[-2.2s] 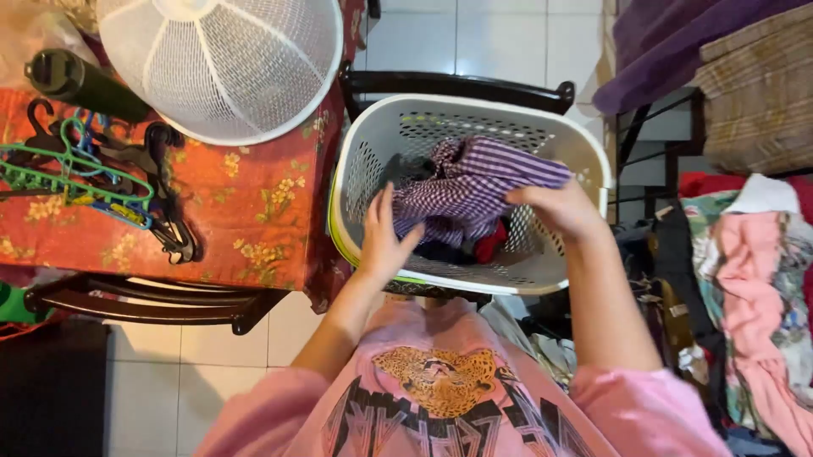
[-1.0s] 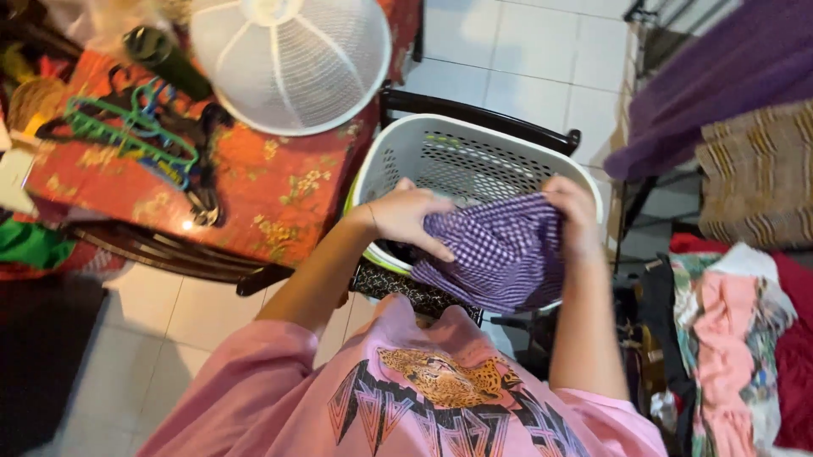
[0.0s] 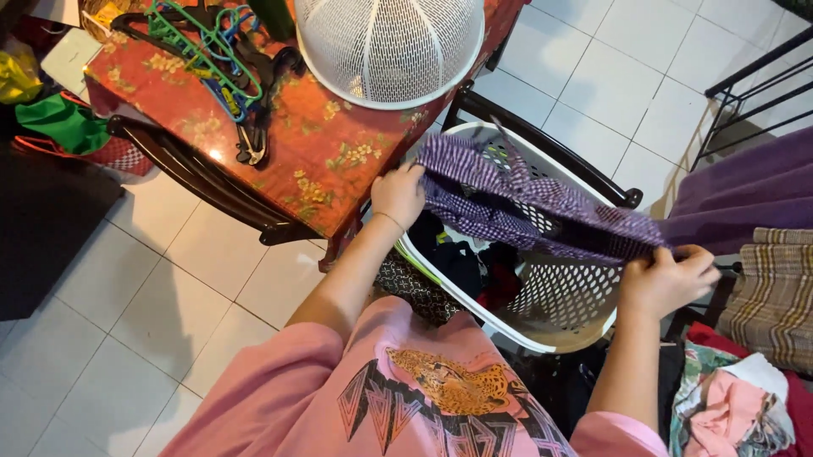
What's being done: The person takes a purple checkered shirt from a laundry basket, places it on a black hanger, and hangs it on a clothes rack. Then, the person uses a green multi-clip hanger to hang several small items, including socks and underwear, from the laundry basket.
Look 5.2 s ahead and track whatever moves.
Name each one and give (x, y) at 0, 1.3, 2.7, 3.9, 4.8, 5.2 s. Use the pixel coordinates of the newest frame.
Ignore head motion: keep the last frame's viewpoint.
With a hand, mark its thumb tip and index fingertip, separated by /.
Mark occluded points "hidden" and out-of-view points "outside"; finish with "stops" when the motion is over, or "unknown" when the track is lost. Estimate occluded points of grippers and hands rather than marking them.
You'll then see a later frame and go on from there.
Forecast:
purple checkered shirt: (533, 206) (480, 237) (415, 158) (412, 172) (509, 218) (566, 241)
black hanger: (210, 44) (210, 44) (228, 62) (207, 43) (424, 188) (510, 224)
left hand: (418, 184)/(424, 177) (269, 93)/(267, 87) (275, 111)/(264, 90) (211, 57)/(201, 53) (324, 189)/(302, 190) (423, 223)/(390, 217)
right hand: (649, 266)/(655, 260) (506, 235)/(514, 223) (395, 187)/(402, 163) (387, 195)/(388, 168) (574, 240)/(573, 182) (618, 243)/(611, 203)

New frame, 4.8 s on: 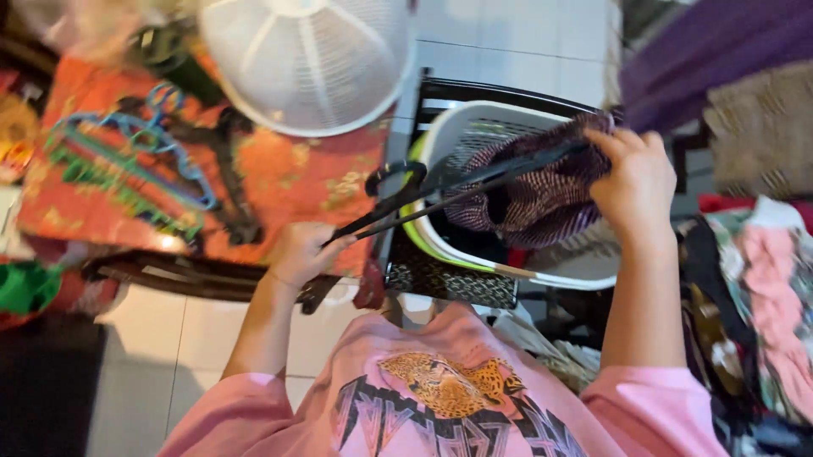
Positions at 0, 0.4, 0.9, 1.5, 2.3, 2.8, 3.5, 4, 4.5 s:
purple checkered shirt: (540, 188) (614, 188) (630, 197) (641, 182) (654, 233) (643, 420) (601, 417) (660, 371) (685, 405)
black hanger: (438, 193) (554, 192) (582, 119) (681, 110) (712, 193) outside (618, 397) (666, 376) (698, 415)
left hand: (351, 240)/(328, 251) (466, 229)/(430, 237) (496, 161)/(482, 133) (481, 188)/(479, 160) (617, 175)/(614, 151) (641, 396)/(646, 360) (581, 432)/(600, 386) (638, 375)/(652, 363) (675, 412)/(688, 402)
right hand: (613, 183)/(589, 131) (663, 170)/(642, 137) (669, 148)/(709, 144) (738, 148)/(752, 149) (751, 249)/(760, 245) outside (525, 402)/(574, 403) (675, 433)/(686, 428) outside

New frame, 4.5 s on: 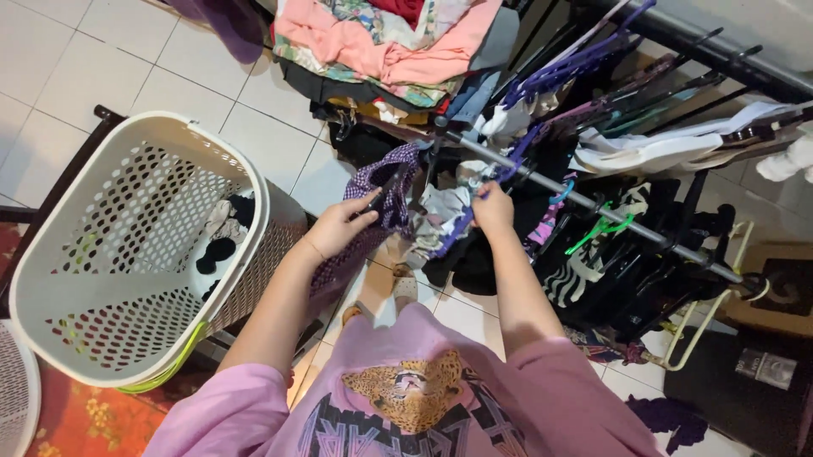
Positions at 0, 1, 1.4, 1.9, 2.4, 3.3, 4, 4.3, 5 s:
purple checkered shirt: (379, 197) (427, 204) (403, 240) (364, 301) (377, 238) (373, 219) (386, 219) (388, 219) (438, 212)
black hanger: (385, 193) (450, 185) (429, 200) (419, 203) (389, 217) (360, 212) (371, 217) (380, 220) (451, 191)
left hand: (377, 212)/(382, 190) (429, 206)/(429, 190) (392, 241)/(395, 228) (386, 256)/(394, 236) (346, 265)/(353, 248) (339, 249)/(341, 232) (341, 261)/(343, 248) (359, 260)/(361, 241) (442, 199)/(443, 185)
right hand: (477, 200)/(478, 196) (474, 210)/(475, 197) (444, 182)/(472, 172) (401, 263)/(396, 258) (449, 186)/(438, 173) (387, 164)/(387, 172) (409, 157)/(404, 164) (418, 174)/(405, 177) (466, 204)/(468, 190)

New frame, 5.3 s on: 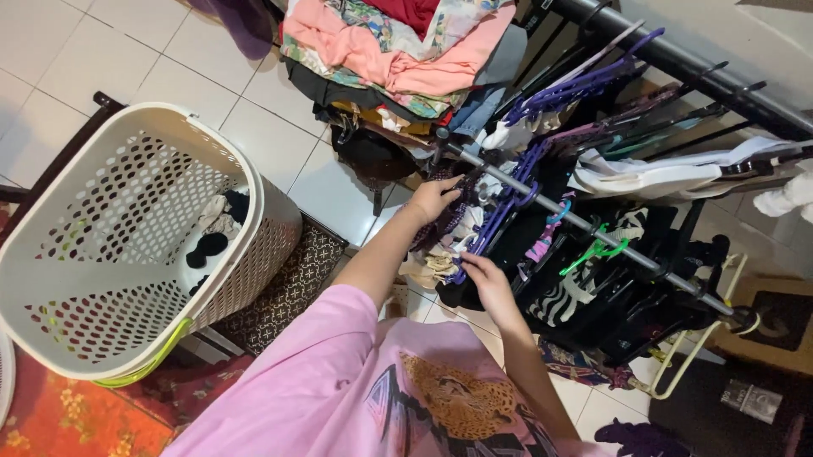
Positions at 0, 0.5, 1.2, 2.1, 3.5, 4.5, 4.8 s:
black hanger: (460, 184) (432, 181) hidden hidden hidden hidden hidden
left hand: (457, 190)/(461, 176) (421, 223)/(411, 191) (139, 407)/(137, 402) outside (80, 342)/(90, 334) (81, 326)/(51, 325) (77, 331)/(41, 332)
right hand: (466, 265)/(461, 251) (463, 260)/(457, 245) (291, 263)/(275, 249) (139, 378)/(127, 373) (113, 334)/(99, 318) (257, 242)/(260, 235) (250, 260)/(250, 255)

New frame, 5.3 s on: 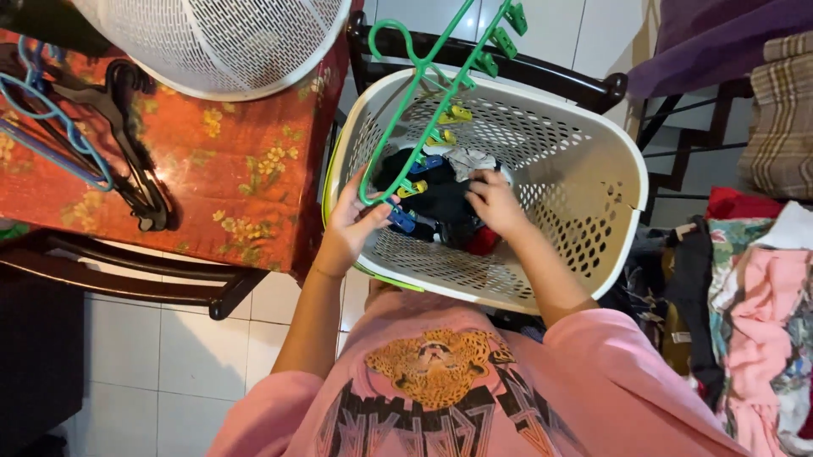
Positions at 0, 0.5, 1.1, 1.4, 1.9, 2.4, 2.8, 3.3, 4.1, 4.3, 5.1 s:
green multi-clip hanger: (434, 95) (438, 94) (439, 99) (440, 97) (473, 98) (489, 102) (497, 98) (496, 97) (467, 83) (469, 89) (477, 87)
black underwear: (447, 203) (455, 244) (455, 249) (446, 239) (435, 278) (438, 264) (435, 252) (438, 259) (424, 215) (432, 192) (423, 189)
left hand: (387, 209)/(366, 164) (378, 202)/(373, 174) (382, 205)/(378, 178) (381, 203)/(378, 178) (405, 203)/(399, 175) (415, 199)/(408, 172) (419, 202)/(414, 176) (411, 192)/(404, 169) (396, 189)/(372, 187) (410, 211)/(385, 191) (412, 206)/(399, 179)
right hand: (466, 193)/(466, 191) (478, 214)/(473, 203) (481, 228)/(484, 223) (471, 220)/(470, 216) (447, 245)/(439, 236) (451, 215)/(447, 211) (447, 207)/(447, 200) (446, 219)/(445, 214) (457, 192)/(454, 191) (478, 186)/(475, 185) (468, 181)/(473, 177)

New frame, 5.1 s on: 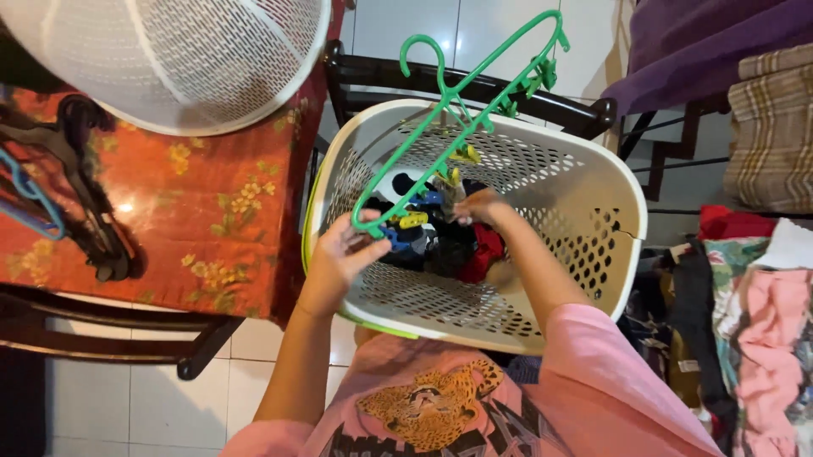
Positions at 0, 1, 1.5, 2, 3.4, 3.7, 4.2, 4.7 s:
green multi-clip hanger: (460, 121) (454, 126) (459, 128) (444, 126) (413, 121) (417, 115) (415, 116) (410, 127)
black underwear: (406, 250) (396, 284) (389, 277) (393, 272) (381, 232) (386, 235) (403, 257) (394, 274)
light beige sock: (450, 194) (410, 266) (408, 280) (394, 248) (368, 231) (372, 237) (383, 252) (388, 268)
gray sock: hidden hidden hidden (430, 268) (421, 230) (417, 227) (443, 202) (420, 227)
left hand: (395, 251)/(379, 220) (386, 227)/(387, 223) (392, 236)/(388, 231) (364, 215)/(364, 199) (339, 207)/(365, 222) (347, 209)/(360, 198) (341, 224)/(357, 216) (349, 248)/(345, 207)
right hand: (453, 211)/(458, 206) (426, 241)/(422, 244) (417, 240)/(415, 244) (448, 228)/(445, 226) (428, 265)/(421, 235) (400, 242)/(405, 234) (472, 201)/(475, 201) (429, 191)/(424, 179)

